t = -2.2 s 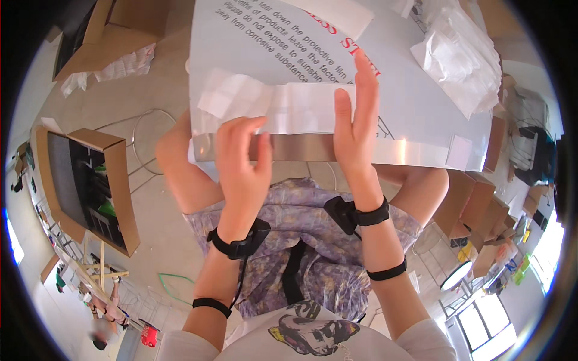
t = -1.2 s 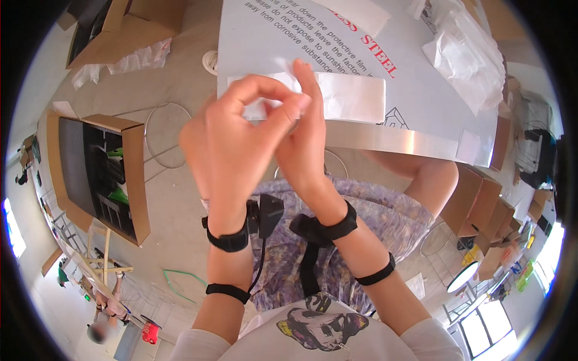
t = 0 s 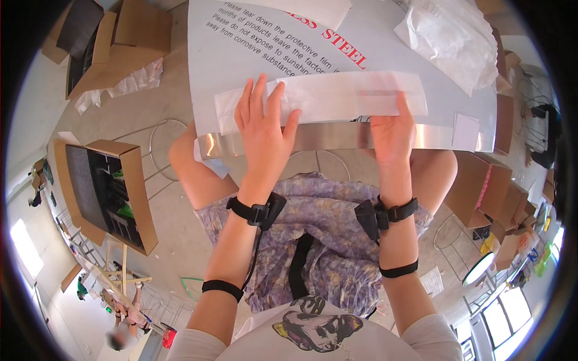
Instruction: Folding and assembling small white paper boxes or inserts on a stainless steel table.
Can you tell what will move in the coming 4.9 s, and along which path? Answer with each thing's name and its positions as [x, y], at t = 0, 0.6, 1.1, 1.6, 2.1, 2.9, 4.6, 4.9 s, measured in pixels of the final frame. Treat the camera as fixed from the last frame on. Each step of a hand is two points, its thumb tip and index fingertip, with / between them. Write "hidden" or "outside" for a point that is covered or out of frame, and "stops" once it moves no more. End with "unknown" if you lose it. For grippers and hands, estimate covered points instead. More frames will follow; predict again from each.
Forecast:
long white paper strip: [321, 97] [318, 97] [305, 100] [298, 102] [298, 101] [332, 92] [302, 99] [305, 101]
left hand: [295, 112]/[283, 86] [291, 111]/[277, 84] [216, 123]/[202, 116] [221, 115]/[214, 119] [242, 103]/[213, 91] [314, 104]/[276, 72] [264, 110]/[249, 103] [232, 108]/[230, 109]
right hand: [402, 92]/[390, 77] [409, 113]/[403, 101] [316, 87]/[322, 54] unknown

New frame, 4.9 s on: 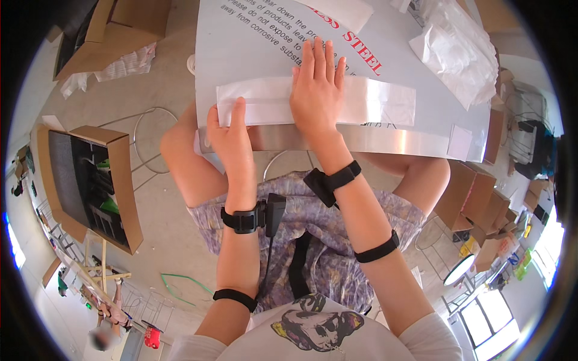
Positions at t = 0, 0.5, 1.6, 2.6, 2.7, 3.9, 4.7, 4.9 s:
long white paper strip: [316, 99] [343, 99] [350, 99] [352, 101] [352, 99] [363, 98] stops
left hand: [239, 99]/[234, 99] [295, 92]/[283, 89] [294, 101]/[275, 91] [328, 113]/[331, 80] [327, 115]/[328, 80] [292, 118]/[292, 49] [330, 18]/[322, 12] [323, 9]/[318, 9]
right hand: [295, 67]/[310, 44] [309, 68]/[331, 46] [357, 114]/[378, 100] [383, 84]/[360, 63] [380, 86]/[358, 66] [427, 98]/[417, 77] [429, 91]/[419, 76] [427, 88]/[417, 75]

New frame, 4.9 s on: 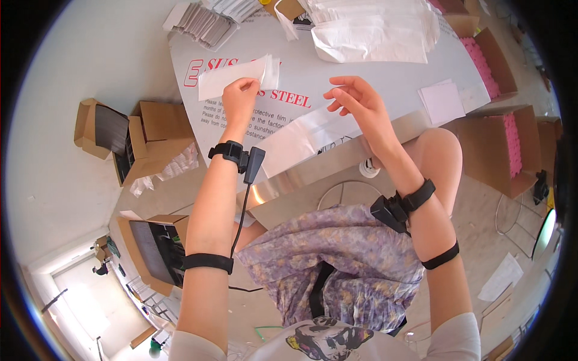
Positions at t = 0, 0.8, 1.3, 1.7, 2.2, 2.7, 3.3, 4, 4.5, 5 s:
folded white paper sheet: [238, 76] [210, 141] [205, 254] [197, 238] [190, 180] [238, 153] [228, 157] [235, 161] [204, 162] [248, 151]
left hand: [256, 83]/[256, 84] [192, 163]/[190, 162] [224, 245]/[223, 236] [229, 233]/[223, 230] [223, 188]/[218, 188] [259, 167]/[254, 168] [254, 171]/[249, 170] [251, 171]/[249, 168] [185, 176]/[194, 161] [225, 169]/[228, 169]
right hand: [336, 91]/[332, 83] [288, 182]/[279, 157] [240, 257]/[227, 240] [231, 241]/[224, 225] [232, 182]/[231, 177] [263, 158]/[266, 154] [259, 164]/[260, 159] [268, 160]/[268, 157] [241, 160]/[233, 157] [303, 144]/[310, 138]

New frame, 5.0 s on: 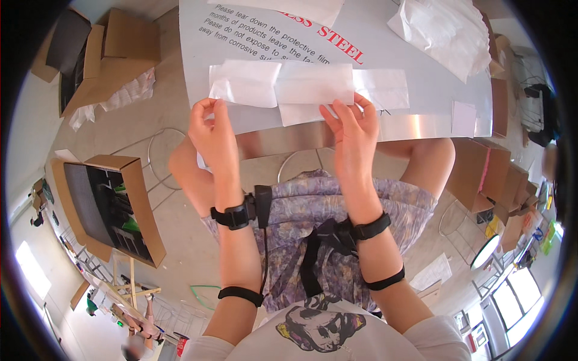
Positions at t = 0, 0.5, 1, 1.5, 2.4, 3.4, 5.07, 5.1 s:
long white paper strip: [363, 91] [363, 91] [363, 91] [363, 91] [365, 90] [334, 89] [299, 103] [299, 102]
folded white paper sheet: [280, 84] [280, 82] [287, 105] [287, 105] [283, 104] [254, 107] stops
left hand: [218, 101]/[219, 102] [222, 91]/[209, 91] [223, 124]/[209, 123] [223, 120]/[209, 115] [329, 125]/[334, 104] [284, 77]/[293, 75] [275, 134]/[259, 127] [275, 133]/[259, 126]
right hand: [345, 100]/[348, 96] [344, 90]/[347, 86] [346, 109]/[360, 99] [350, 112]/[369, 96] [401, 96]/[414, 95] [313, 107]/[329, 83] [373, 74]/[357, 53] [373, 73]/[357, 53]

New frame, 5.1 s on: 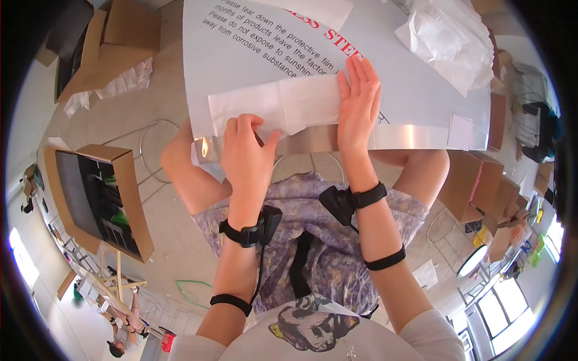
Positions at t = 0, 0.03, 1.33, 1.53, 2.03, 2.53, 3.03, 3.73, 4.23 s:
long white paper strip: [303, 105] [302, 104] [305, 97] [334, 96] [337, 100] [352, 100] stops
folded white paper sheet: [257, 106] [257, 106] [251, 111] [251, 111] [278, 105] [290, 103] [297, 103] stops
left hand: [274, 134]/[259, 125] [274, 132]/[258, 124] [271, 126]/[250, 83] [267, 133]/[252, 94] [268, 128]/[277, 104] [271, 126]/[278, 105] [296, 125]/[295, 70] [292, 123]/[296, 69] [294, 124]/[299, 68]
right hand: [378, 82]/[363, 60] [378, 82]/[363, 60] [309, 95]/[311, 75] [374, 89]/[362, 72] [378, 94]/[367, 80] [393, 102]/[390, 96] [398, 108]/[390, 105] [402, 112]/[393, 110] [340, 111]/[370, 68]

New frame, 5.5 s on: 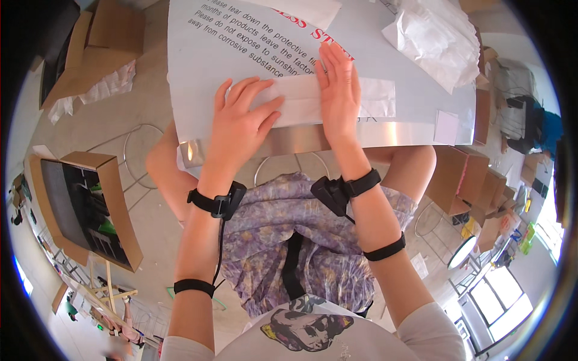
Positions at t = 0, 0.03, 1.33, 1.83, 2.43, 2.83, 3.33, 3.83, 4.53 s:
folded white paper sheet: [289, 99] [289, 99] [260, 102] [260, 104] [303, 99] stops
left hand: [274, 116]/[279, 102] [273, 115]/[279, 103] [226, 119]/[219, 114] [231, 119]/[226, 118] [285, 121]/[268, 110] [278, 105]/[250, 97] [271, 98]/[245, 92] [271, 97]/[243, 91] [305, 114]/[299, 82]
right hand: [346, 62]/[330, 46] [354, 61]/[333, 44] [275, 72]/[287, 46] [271, 81]/[284, 51] [330, 100]/[352, 81] [330, 104]/[351, 81] [328, 104]/[350, 81] [333, 103]/[357, 79] [347, 79]/[322, 64]

